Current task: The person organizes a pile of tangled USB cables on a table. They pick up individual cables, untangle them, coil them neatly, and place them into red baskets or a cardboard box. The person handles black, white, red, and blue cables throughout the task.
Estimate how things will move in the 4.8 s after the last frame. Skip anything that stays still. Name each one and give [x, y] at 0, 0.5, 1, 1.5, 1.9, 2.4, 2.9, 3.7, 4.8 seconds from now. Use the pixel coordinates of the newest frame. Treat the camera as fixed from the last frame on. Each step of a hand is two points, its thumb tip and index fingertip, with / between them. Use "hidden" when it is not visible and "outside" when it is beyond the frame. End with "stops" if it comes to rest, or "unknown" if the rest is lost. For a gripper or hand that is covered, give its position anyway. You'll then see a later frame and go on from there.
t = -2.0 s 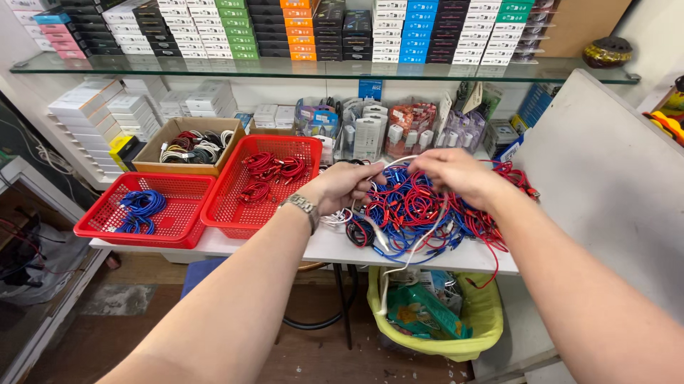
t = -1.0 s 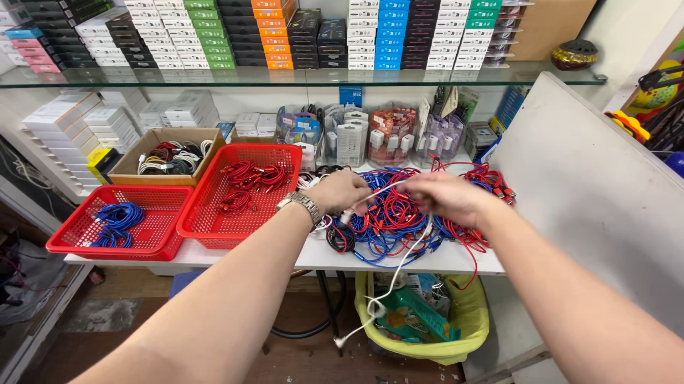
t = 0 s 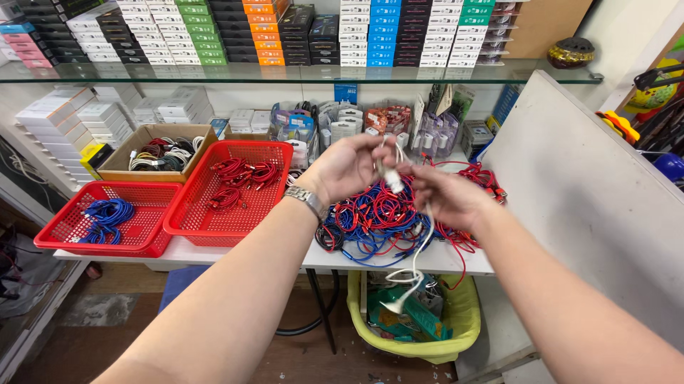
long white USB cable: [423, 226] [418, 225] [402, 223] [433, 195] [401, 211] [385, 196] [401, 167] [367, 186] [322, 176]
left hand: [379, 136]/[391, 142] [397, 199]/[387, 213] [363, 137]/[375, 131] [393, 202]/[385, 202] [395, 201]/[386, 198] [392, 161]/[393, 169] [381, 163]/[378, 168] [353, 146]/[367, 147] [325, 136]/[336, 139]
right hand: [415, 167]/[408, 175] [411, 194]/[405, 206] [396, 201]/[383, 206] [439, 182]/[405, 198] [413, 186]/[408, 191] [416, 190]/[399, 188] [400, 186]/[389, 195] [384, 194]/[369, 202] [331, 191]/[327, 194]

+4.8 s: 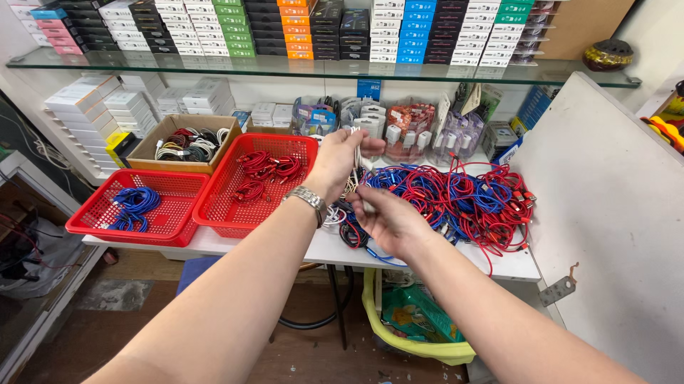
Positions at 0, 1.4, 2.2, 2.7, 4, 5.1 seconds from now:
long white USB cable: [356, 171] [393, 164] [387, 153] [375, 147] [353, 141] [190, 159]
left hand: [362, 130]/[371, 133] [383, 166]/[376, 169] [375, 154]/[382, 160] [366, 141]/[370, 143] [345, 135]/[346, 137] [183, 154]/[186, 150]
right hand: [365, 186]/[360, 190] [407, 161]/[412, 152] [403, 139]/[387, 144] [397, 138]/[381, 140] [362, 141]/[352, 142] [204, 154]/[197, 147]

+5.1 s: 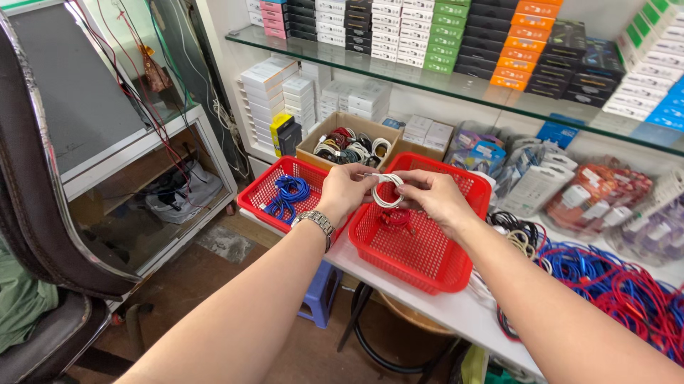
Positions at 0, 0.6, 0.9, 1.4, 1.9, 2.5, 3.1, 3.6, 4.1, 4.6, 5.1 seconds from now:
long white USB cable: [387, 190] [399, 125] [396, 126] [388, 151] [381, 159] stops
small bundled white cable: hidden hidden hidden hidden hidden hidden [499, 246] [499, 246] [506, 245] [549, 214] [484, 167]
left hand: [377, 179]/[378, 174] [352, 130]/[357, 128] [368, 149]/[373, 148] [377, 166]/[375, 170] [370, 154]/[375, 158] [394, 139]/[393, 148] [483, 171]/[482, 178] [501, 205]/[503, 200] [488, 221]/[490, 225] [528, 219]/[532, 213] [466, 168]/[475, 167]
right hand: [400, 188]/[393, 176] [411, 124]/[407, 116] [404, 127]/[403, 120] [392, 148]/[388, 144] [387, 149]/[381, 149] [406, 136]/[406, 136] [490, 178]/[489, 175] [542, 256]/[544, 246] [504, 256]/[515, 250] [555, 221]/[545, 217] [490, 172]/[478, 167]

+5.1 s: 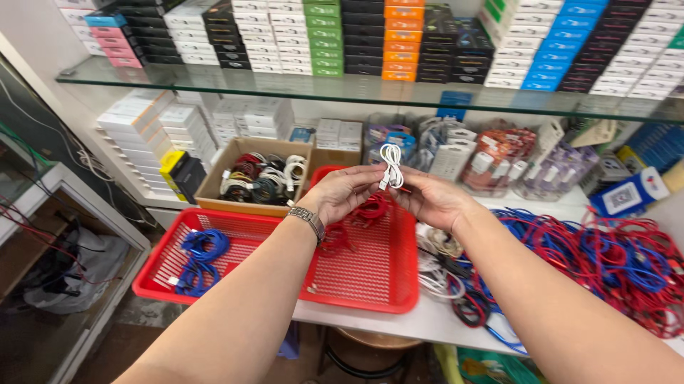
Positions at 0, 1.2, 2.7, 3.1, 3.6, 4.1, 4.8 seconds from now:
black adapter with short cable: hidden hidden [495, 243] [579, 177] [592, 192] [593, 195] [405, 151]
left hand: [375, 172]/[383, 167] [293, 196]/[301, 197] [475, 243]/[472, 233] [544, 174]/[542, 173] [560, 203]/[555, 179] [560, 199]/[557, 184] [396, 163]/[398, 141]
right hand: [398, 170]/[385, 166] [301, 180]/[299, 181] [545, 261]/[532, 259] [543, 239]/[521, 233] [600, 221]/[591, 210] [609, 201]/[602, 184] [428, 157]/[426, 141]

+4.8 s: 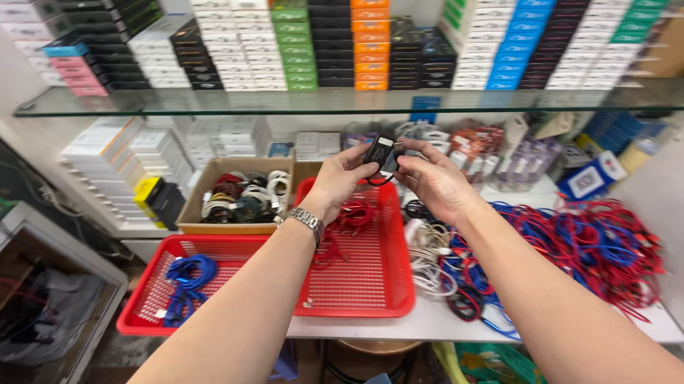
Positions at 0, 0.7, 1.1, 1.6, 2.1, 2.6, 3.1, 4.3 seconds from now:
black adapter with short cable: [381, 155] [265, 153] [267, 176] [248, 196] [241, 206] hidden hidden hidden
left hand: [374, 167]/[373, 146] [258, 165]/[257, 162] [249, 180]/[256, 179] [234, 192]/[233, 196] [233, 202]/[228, 205] [273, 163]/[272, 165] [393, 171]/[393, 173] [483, 192]/[481, 189]
right hand: [404, 159]/[400, 144] [278, 151]/[276, 147] [272, 167]/[276, 169] [256, 183]/[259, 182] [237, 216]/[240, 206] [287, 169]/[295, 159] [404, 185]/[404, 182] [523, 222]/[517, 216]

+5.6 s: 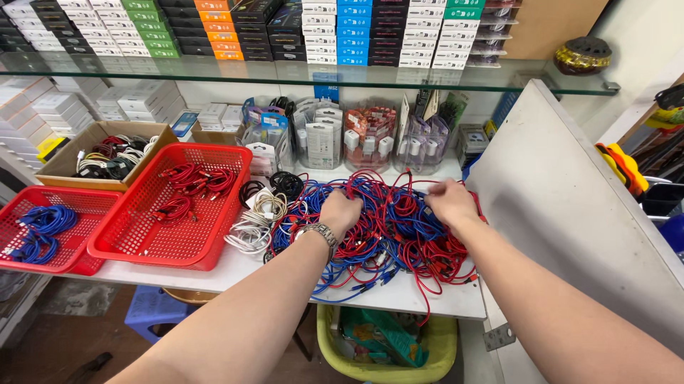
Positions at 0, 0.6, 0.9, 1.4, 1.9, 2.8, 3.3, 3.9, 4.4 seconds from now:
blue USB cable: hidden hidden hidden [370, 162] [395, 112] [347, 162] [311, 186] [343, 168] [335, 164]
left hand: [359, 199]/[345, 192] [440, 192]/[441, 187] [449, 210]/[446, 185] [358, 145]/[361, 148] [333, 137]/[349, 148] [287, 158]/[295, 161] [225, 126]/[229, 125] [311, 144]/[327, 159] [313, 156]/[320, 173]
right hand: [426, 199]/[433, 189] [437, 193]/[434, 192] [457, 185]/[445, 177] [464, 197]/[466, 178] [438, 132]/[439, 142] [388, 115]/[378, 116] [298, 177]/[297, 193] [353, 174]/[331, 163] [342, 150]/[334, 157]

